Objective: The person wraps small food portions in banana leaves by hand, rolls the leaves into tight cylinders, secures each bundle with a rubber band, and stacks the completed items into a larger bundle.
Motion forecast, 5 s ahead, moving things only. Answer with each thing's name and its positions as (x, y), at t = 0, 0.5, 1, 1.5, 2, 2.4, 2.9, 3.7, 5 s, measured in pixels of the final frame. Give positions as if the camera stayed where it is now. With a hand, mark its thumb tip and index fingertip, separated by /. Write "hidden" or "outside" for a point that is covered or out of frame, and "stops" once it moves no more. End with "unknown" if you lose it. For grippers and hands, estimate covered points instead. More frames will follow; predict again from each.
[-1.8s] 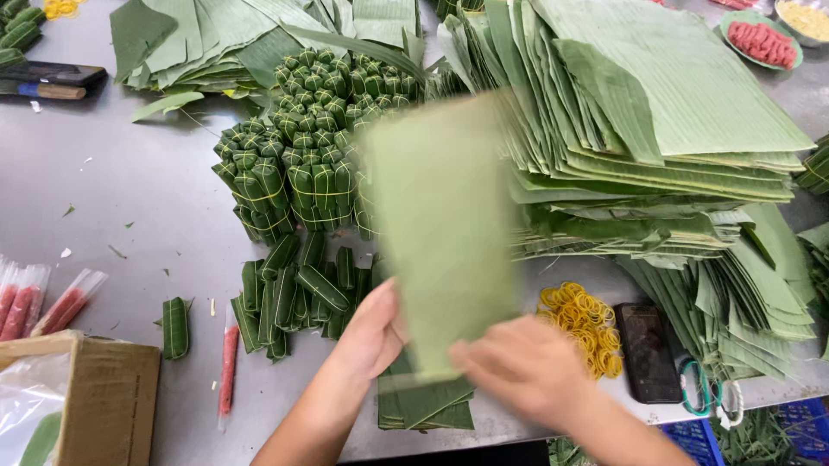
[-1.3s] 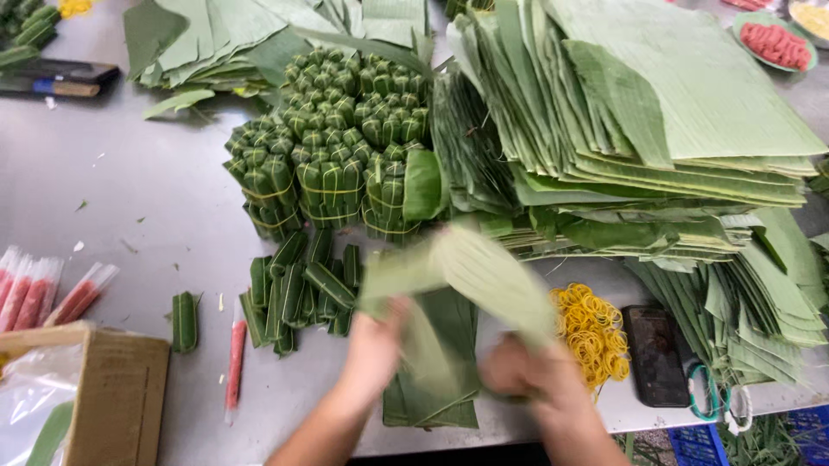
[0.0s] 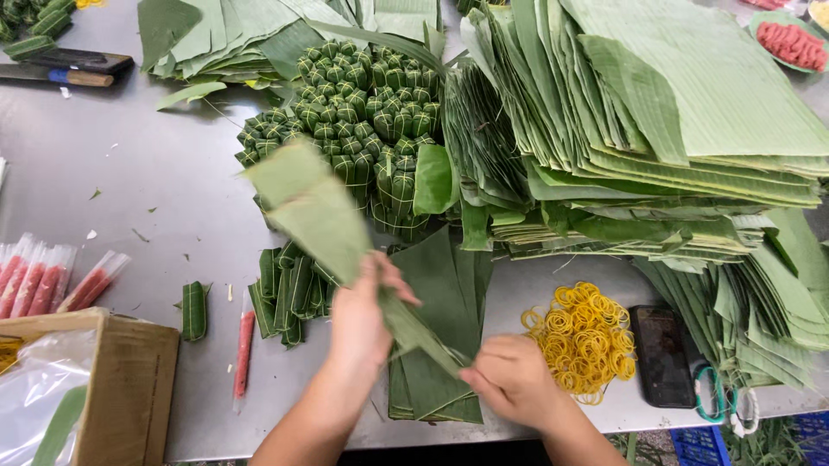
banana leaf wrapper: (347, 252) (330, 248) (324, 253) (459, 380) (444, 412) (438, 327) (439, 338) (444, 358) (442, 338)
pink meat stick in plastic sleeve: (244, 352) (244, 352) (244, 352) (244, 352) (244, 352) (244, 352) (245, 340) (425, 328) hidden
left hand: (362, 255)/(384, 260) (342, 267)/(368, 272) (342, 250)/(340, 232) (435, 346)/(459, 339) (462, 384)/(465, 382) (440, 433)/(459, 375) (256, 335)/(240, 334) (389, 315)/(415, 326) (432, 329)/(430, 316)
right hand: (465, 368)/(484, 374) (453, 373)/(456, 370) (591, 308)/(571, 269) (480, 370)/(464, 342) (453, 374)/(467, 364) (505, 322)/(503, 311) (429, 370)/(415, 351) (472, 334)/(463, 349) (451, 336)/(449, 317)

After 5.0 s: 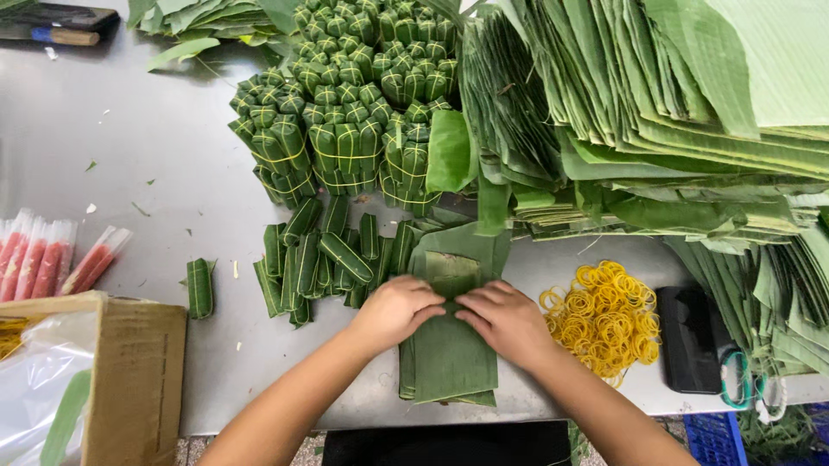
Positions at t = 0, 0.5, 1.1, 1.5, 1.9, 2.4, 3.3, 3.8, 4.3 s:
banana leaf wrapper: (451, 324) (452, 321) (459, 310) (457, 292) (454, 277) (451, 270) (467, 322) (469, 339) (476, 361)
left hand: (440, 314)/(438, 301) (442, 396)/(443, 376) (447, 349)/(450, 328) (448, 316)/(444, 307) (446, 301)/(445, 284) (443, 291)/(442, 262) (467, 350)/(466, 275) (472, 350)/(474, 291) (469, 338)/(504, 363)
right hand: (460, 322)/(457, 302) (462, 352)/(459, 326) (463, 353)/(465, 327) (462, 331)/(462, 310) (460, 304)/(461, 282) (463, 292)/(461, 264) (467, 373)/(467, 301) (473, 362)/(470, 317) (472, 361)/(473, 338)

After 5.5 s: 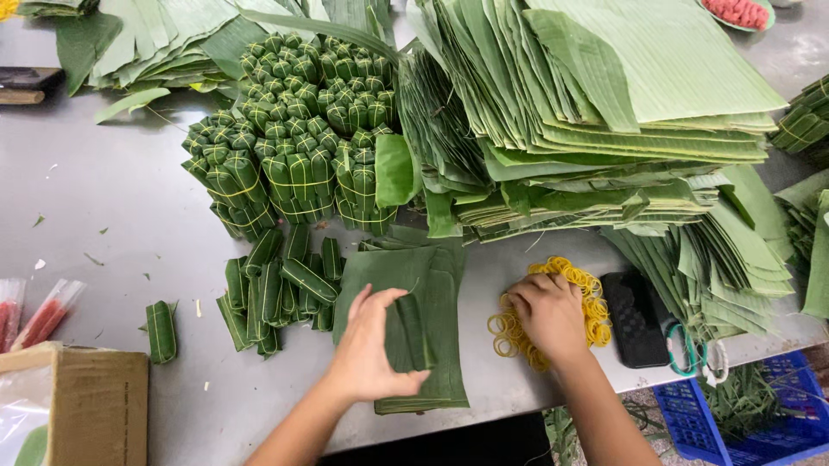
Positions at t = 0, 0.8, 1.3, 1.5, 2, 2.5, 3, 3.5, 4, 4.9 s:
banana leaf wrapper: (412, 331) (412, 326) (446, 346) (433, 318) (382, 278) (439, 313) (428, 384) (440, 304) (417, 305) hidden
dark green banana leaf sheet: (382, 285) (338, 343) (341, 348) (341, 344) (355, 365) (322, 355) (345, 330) (352, 350) (412, 332) (420, 380)
yellow rubber band: hidden (460, 311) (469, 305) (447, 308) (426, 331) (437, 315) (442, 380) (438, 306) hidden hidden
bundle of leaf-wrapped rolls: (281, 285) (281, 285) (281, 285) (281, 285) (281, 285) (281, 285) (281, 285) (281, 285) (281, 285) (312, 281)
left hand: (419, 374)/(399, 293) (405, 366)/(419, 287) (443, 392)/(449, 301) (444, 355)/(426, 273) (410, 313)/(394, 254) (446, 359)/(416, 272) (419, 436)/(440, 335) (336, 358)/(313, 327) (411, 346)/(399, 308) (297, 266)/(277, 252)
right hand: (515, 297)/(514, 291) (463, 313)/(461, 311) (484, 301)/(480, 311) (473, 347)/(471, 351) (474, 385)/(470, 382) (460, 346)/(434, 319) (453, 349)/(442, 358) (445, 296)/(442, 283) (410, 315)/(420, 279) (311, 265)/(342, 226)

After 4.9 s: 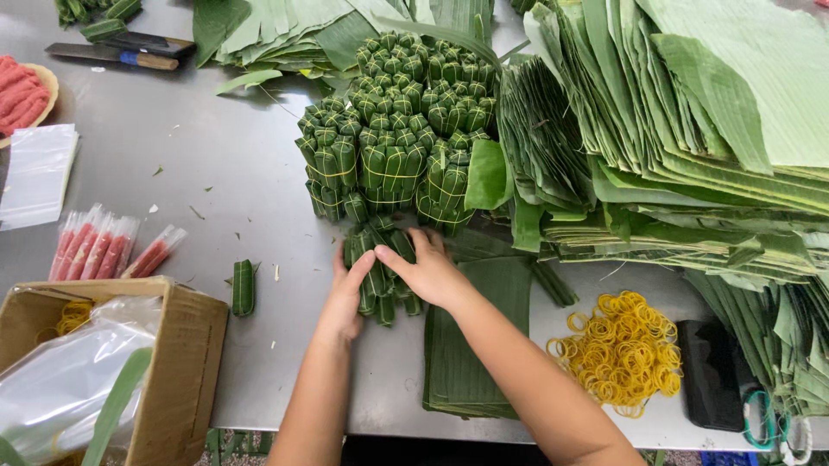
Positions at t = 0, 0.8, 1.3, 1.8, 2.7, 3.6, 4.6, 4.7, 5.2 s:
bundle of leaf-wrapped rolls: (383, 269) (411, 272) (465, 317) (469, 321) (463, 322) (476, 330) (338, 432) (332, 431) (327, 429)
left hand: (369, 253)/(347, 237) (414, 283)/(349, 232) (476, 385)/(417, 267) (477, 376)/(427, 264) (478, 373)/(420, 267) (491, 384)/(432, 272) (378, 423)/(332, 360) (373, 430)/(324, 369) (358, 446)/(293, 393)
right hand: (381, 254)/(412, 223) (415, 279)/(426, 233) (473, 377)/(492, 271) (474, 394)/(502, 267) (462, 376)/(482, 272) (474, 382)/(494, 270) (363, 448)/(305, 410) (410, 423)/(380, 392) (592, 330)/(595, 324)

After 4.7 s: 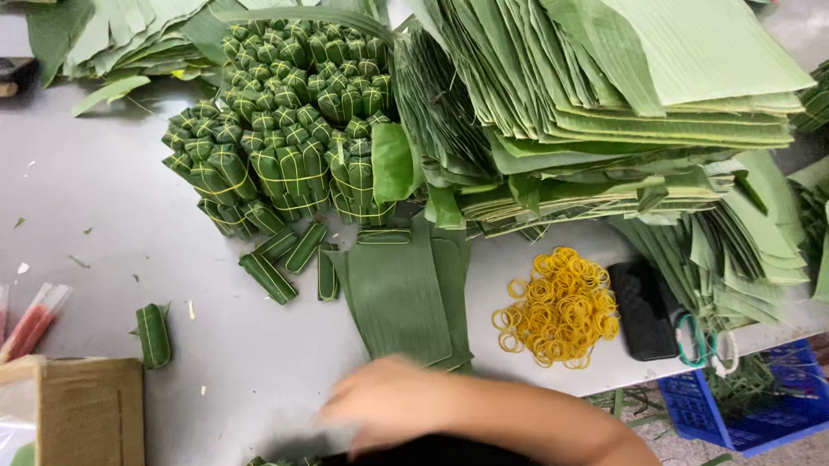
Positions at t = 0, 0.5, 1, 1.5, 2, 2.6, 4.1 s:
yellow rubber band: hidden (529, 286) (281, 370) outside (275, 465) (272, 452) hidden
bundle of leaf-wrapped rolls: (282, 462) (280, 459) outside (281, 465) outside (263, 430) (149, 180)
handful of loose leaf-wrapped rolls: (324, 256) (324, 256) (324, 256) (324, 256) (324, 256) (324, 256) (346, 248)
left hand: (331, 446)/(263, 399) (319, 465)/(234, 431) outside outside (327, 465)/outside (324, 442)/(204, 437) (273, 213)/(240, 206)
right hand: (368, 430)/(332, 406) (533, 296)/(535, 290) (296, 383)/(289, 371) outside (248, 417)/(250, 413) (336, 388)/(296, 377) (397, 276)/(396, 243)

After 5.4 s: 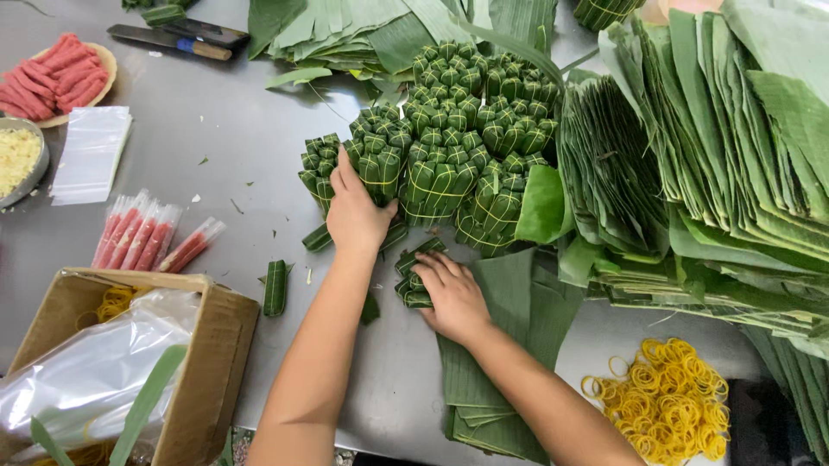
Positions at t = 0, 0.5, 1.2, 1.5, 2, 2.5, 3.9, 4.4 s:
dark green banana leaf sheet: (486, 337) (486, 337) (486, 337) (486, 337) (486, 337) (486, 337) (486, 337) (473, 353)
bundle of leaf-wrapped rolls: (321, 168) (321, 168) (321, 168) (340, 168) (389, 153) (388, 157) (372, 169) (372, 169)
stacked bundles of leaf-wrapped rolls: (378, 153) (381, 102) (398, 84) stops
handful of loose leaf-wrapped rolls: (418, 274) (417, 274) (421, 274) (420, 276) (419, 271) (421, 273) (350, 294) (358, 305)
left hand: (392, 204)/(334, 151) (398, 158)/(332, 125) (358, 106)/(315, 70) (353, 177)/(314, 128) (391, 196)/(366, 133) (379, 178)/(364, 122) (345, 282)/(309, 259) (429, 377)/(432, 330)
right hand: (426, 309)/(417, 266) (424, 308)/(414, 265) (424, 308)/(417, 267) (424, 310)/(415, 268) (425, 309)/(416, 266) (422, 307)/(416, 266) (352, 297)/(387, 252) (445, 314)/(446, 287)

